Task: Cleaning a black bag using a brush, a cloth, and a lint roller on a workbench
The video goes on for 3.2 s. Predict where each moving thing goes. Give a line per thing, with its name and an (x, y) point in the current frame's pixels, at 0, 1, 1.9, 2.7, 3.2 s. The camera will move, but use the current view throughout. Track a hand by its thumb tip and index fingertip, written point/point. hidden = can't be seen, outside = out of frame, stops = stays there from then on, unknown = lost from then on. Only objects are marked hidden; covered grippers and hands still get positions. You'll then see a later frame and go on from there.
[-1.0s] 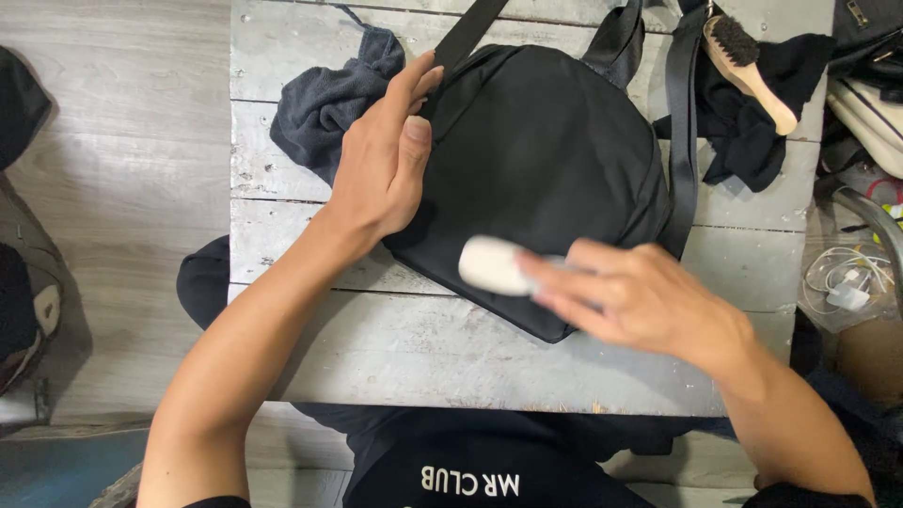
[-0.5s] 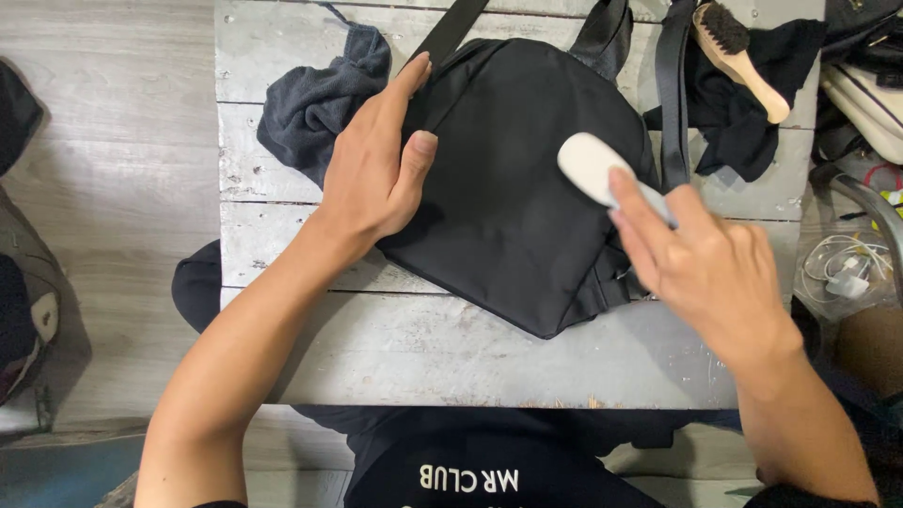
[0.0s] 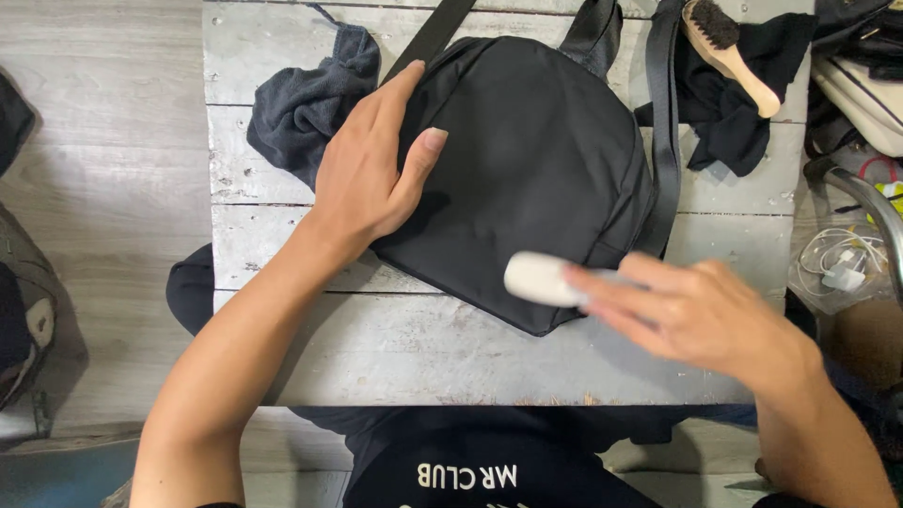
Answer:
white brush with gray handle: (562, 282) (540, 295) (569, 211) (497, 116) (477, 274)
left hand: (435, 133)/(417, 65) (435, 133)/(417, 68) (436, 131)/(416, 68) (432, 134)/(399, 50) (427, 135)/(401, 53)
right hand: (606, 302)/(576, 260) (584, 321)/(553, 286) (607, 212)/(588, 171) (529, 127)/(509, 84) (522, 286)/(486, 252)

